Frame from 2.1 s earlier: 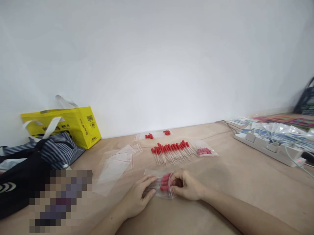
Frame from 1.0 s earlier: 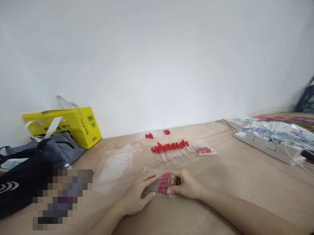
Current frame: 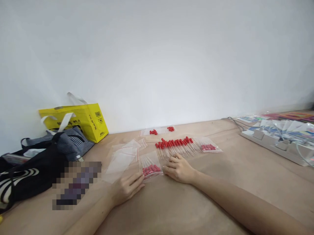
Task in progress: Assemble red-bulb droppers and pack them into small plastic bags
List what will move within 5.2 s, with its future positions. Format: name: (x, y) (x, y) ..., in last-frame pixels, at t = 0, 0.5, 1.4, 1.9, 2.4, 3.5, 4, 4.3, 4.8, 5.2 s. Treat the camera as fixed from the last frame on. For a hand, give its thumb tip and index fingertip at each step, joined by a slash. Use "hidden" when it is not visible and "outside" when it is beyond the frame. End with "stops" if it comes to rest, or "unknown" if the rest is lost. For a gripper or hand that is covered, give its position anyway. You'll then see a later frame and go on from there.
clear zip bag of droppers: (151, 166) (150, 166) (152, 163) (152, 162) (151, 167) (207, 144) stops
clear zip bag: hidden hidden hidden hidden hidden (120, 160) (149, 173) (158, 177) (159, 176) (163, 176)
left hand: (142, 185)/(148, 178) (142, 179)/(147, 179) (152, 172)/(156, 172) (155, 172)/(158, 173) (146, 177)/(144, 182) (125, 162)/(125, 162) (148, 180)/(155, 171) (164, 188)/(167, 171) (168, 186)/(170, 171) (168, 187)/(169, 170)
right hand: (164, 172)/(164, 172) (163, 168)/(167, 172) (162, 168)/(166, 171) (160, 170)/(163, 174) (163, 169)/(163, 173) (214, 144)/(213, 144) (203, 145)/(201, 147) (186, 145)/(186, 145) (186, 144)/(185, 140) (187, 153)/(192, 140)

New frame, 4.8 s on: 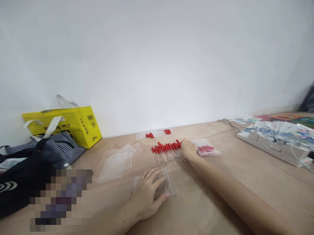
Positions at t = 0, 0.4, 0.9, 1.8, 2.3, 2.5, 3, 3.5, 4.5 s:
clear zip bag: (156, 183) (160, 184) (160, 184) (159, 183) (161, 183) stops
red-bulb dropper: hidden (185, 161) (185, 163) (170, 177) (163, 187) stops
left hand: (165, 195)/(167, 178) (165, 196)/(166, 177) (167, 196)/(166, 177) (166, 193)/(166, 176) (160, 190)/(163, 176) (154, 191)/(160, 182) (156, 188)/(161, 184) (156, 192)/(160, 182) (156, 191)/(160, 179)
right hand: (184, 148)/(182, 144) (185, 158)/(189, 144) (182, 160)/(188, 147) (176, 174)/(173, 169) (171, 185)/(172, 174) (174, 180)/(169, 167) (158, 144)/(161, 142) (156, 145)/(159, 144) (190, 151)/(193, 154)

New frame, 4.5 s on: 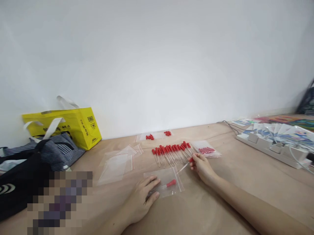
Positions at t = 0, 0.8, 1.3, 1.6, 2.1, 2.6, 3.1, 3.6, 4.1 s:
red-bulb dropper: (186, 164) (166, 183) stops
red-bulb dropper: hidden hidden hidden (170, 148) (187, 164) (172, 172) (165, 180) stops
right hand: (191, 153)/(193, 156) (173, 178)/(173, 183) (167, 155)/(166, 150) (172, 152)/(171, 143) (188, 158)/(189, 155) (173, 171)/(177, 171) (175, 171)/(176, 177) (186, 148)/(186, 145) unknown

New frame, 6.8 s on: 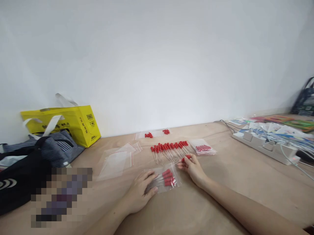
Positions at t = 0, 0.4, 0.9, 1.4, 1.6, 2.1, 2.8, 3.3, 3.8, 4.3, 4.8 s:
clear zip bag: (161, 178) (162, 177) (162, 177) (162, 181) (161, 185) (153, 184) (145, 175) (147, 171) (144, 170) (146, 168) (147, 167)
red-bulb dropper: (180, 162) (171, 164) (162, 171) (162, 175) hidden hidden hidden hidden hidden hidden hidden
left hand: (155, 188)/(159, 176) (156, 188)/(158, 172) (154, 187)/(157, 172) (153, 191)/(158, 176) (149, 193)/(158, 179) (142, 182)/(147, 173) (135, 195)/(142, 193) (134, 185)/(141, 183) (134, 184)/(138, 185) (148, 178)/(151, 180) (144, 178)/(147, 180)
right hand: (183, 155)/(187, 156) (174, 161)/(176, 163) (168, 169)/(168, 175) (175, 171)/(175, 166) (176, 190)/(168, 172) (157, 199)/(161, 177) (161, 187)/(161, 185) (161, 178)/(162, 179) (157, 175)/(160, 179) (156, 175)/(160, 178) (155, 174)/(156, 175)

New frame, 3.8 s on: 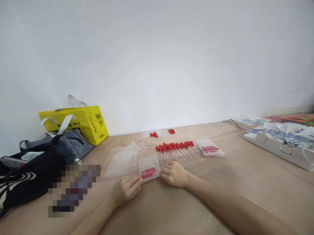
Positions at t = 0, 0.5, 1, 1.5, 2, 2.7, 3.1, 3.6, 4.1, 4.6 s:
clear zip bag: (149, 168) (151, 167) (152, 166) (153, 166) (151, 167) (149, 169) (174, 154) (208, 146) stops
clear zip bag: hidden hidden hidden hidden hidden (120, 164) (120, 164) (121, 163) (144, 180) (157, 182)
left hand: (139, 182)/(144, 184) (153, 177)/(156, 179) (149, 177)/(152, 179) (149, 178)/(153, 177) (145, 178)/(150, 178) (144, 183)/(151, 180) (142, 174)/(141, 166) (138, 170)/(132, 163) (147, 192)/(149, 187) (169, 195)/(171, 175)
right hand: (162, 175)/(165, 178) (161, 174)/(164, 177) (160, 173)/(161, 174) (158, 174)/(159, 176) (156, 176)/(158, 180) (157, 177)/(154, 179) (186, 159)/(180, 160) (218, 153)/(215, 153) (188, 158)/(184, 157) (177, 151)/(179, 148)

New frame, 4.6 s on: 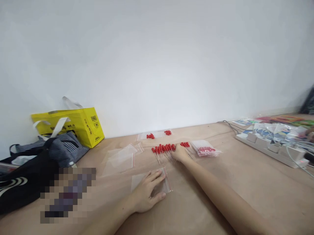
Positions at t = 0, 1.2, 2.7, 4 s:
red-bulb dropper: hidden (174, 148) (160, 186) (160, 189)
left hand: (165, 196)/(167, 176) (164, 193)/(166, 178) (165, 191)/(167, 176) (156, 194)/(160, 179)
right hand: (173, 153)/(175, 149) (176, 151)/(174, 149) (168, 184)/(166, 182) (178, 158)/(181, 143)

